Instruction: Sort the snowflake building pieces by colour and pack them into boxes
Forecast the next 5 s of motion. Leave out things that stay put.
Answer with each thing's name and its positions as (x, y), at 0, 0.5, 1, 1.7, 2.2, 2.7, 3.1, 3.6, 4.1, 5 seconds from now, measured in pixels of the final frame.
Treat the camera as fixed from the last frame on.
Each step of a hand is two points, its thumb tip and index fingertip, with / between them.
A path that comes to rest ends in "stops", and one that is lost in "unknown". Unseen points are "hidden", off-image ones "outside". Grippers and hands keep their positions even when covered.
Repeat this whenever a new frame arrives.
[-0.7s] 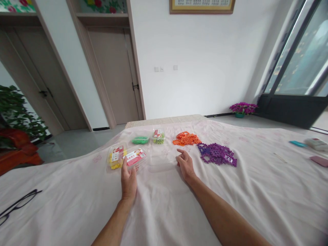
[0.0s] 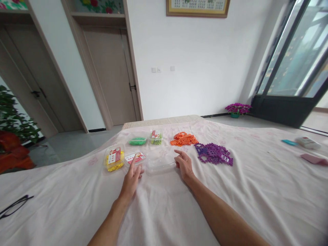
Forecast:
pile of purple snowflake pieces: (214, 154) (214, 154) (213, 155) (206, 162) (202, 164) (195, 168) (188, 171) (188, 170) (189, 172) (188, 175)
left hand: (140, 166)/(135, 157) (147, 175)/(143, 160) (146, 173)/(144, 163) (146, 174)/(144, 163) (146, 174)/(145, 163) (145, 172)/(144, 164) (145, 173)/(143, 166) stops
right hand: (177, 160)/(174, 152) (172, 159)/(168, 155) (201, 142)/(206, 138) (196, 152)/(196, 152) (199, 146)/(198, 148) unknown

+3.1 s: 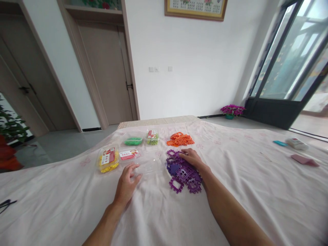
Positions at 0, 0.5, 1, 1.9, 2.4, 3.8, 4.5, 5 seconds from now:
purple snowflake piece: hidden hidden hidden (187, 148) (185, 148) (144, 167) stops
right hand: (180, 154)/(181, 154) (183, 151)/(184, 149) (185, 154)/(184, 152) (188, 147)/(189, 147) (186, 146)/(187, 147) (167, 153)/(164, 152) (179, 173)/(174, 165) (177, 172)/(175, 168)

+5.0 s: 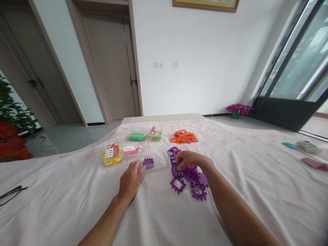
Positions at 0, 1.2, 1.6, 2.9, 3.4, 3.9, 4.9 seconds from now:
purple snowflake piece: (181, 168) (170, 147) (158, 158) (158, 158) (158, 158) (158, 158) hidden
purple square frame piece: (178, 184) (178, 184) (178, 184) (176, 184) (191, 174) hidden hidden
right hand: (181, 169)/(178, 165) (171, 148)/(171, 144) unknown

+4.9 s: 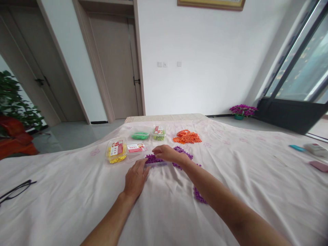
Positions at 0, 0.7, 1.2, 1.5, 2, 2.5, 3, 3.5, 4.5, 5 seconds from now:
purple snowflake piece: hidden hidden (202, 162) (201, 162) (204, 160) (174, 148) (163, 156) (162, 159) hidden hidden
right hand: (158, 156)/(153, 155) (194, 179)/(189, 160) (200, 149)/(199, 149) (202, 163)/(202, 158) (205, 160)/(201, 157) (176, 147)/(173, 143) (166, 152)/(159, 152) (166, 156)/(160, 157) (181, 158)/(183, 157) (186, 163)/(187, 161)

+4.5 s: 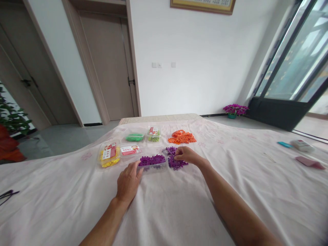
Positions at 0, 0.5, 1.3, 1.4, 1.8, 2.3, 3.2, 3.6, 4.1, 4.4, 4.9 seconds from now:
purple snowflake piece: hidden hidden (174, 164) (174, 163) (163, 150) (158, 158) hidden hidden hidden hidden hidden
small purple snowflake piece: hidden hidden hidden hidden hidden hidden (167, 148) (158, 158) (154, 160) (152, 160) hidden
right hand: (176, 159)/(178, 158) (180, 163)/(181, 162) (180, 169)/(178, 164) (180, 167)/(180, 162) (164, 152)/(167, 150) (169, 151)/(167, 151) (171, 145)/(171, 147) (159, 157)/(158, 157) (157, 161)/(156, 163) (154, 162)/(157, 166) (153, 161)/(156, 166)

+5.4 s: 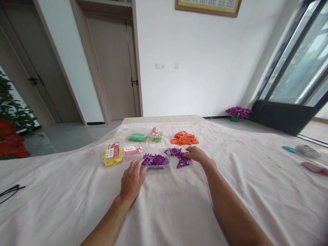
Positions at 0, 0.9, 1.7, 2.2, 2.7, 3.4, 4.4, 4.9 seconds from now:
small purple snowflake piece: hidden (187, 148) (160, 158) (156, 160) hidden hidden hidden hidden
purple triangular snowflake piece: (182, 163) (182, 163) (182, 163) (182, 163) (182, 163) (182, 163) (168, 155) (159, 158)
right hand: (186, 155)/(185, 153) (185, 152)/(187, 151) (161, 159)/(161, 160) (162, 162)/(156, 161) unknown

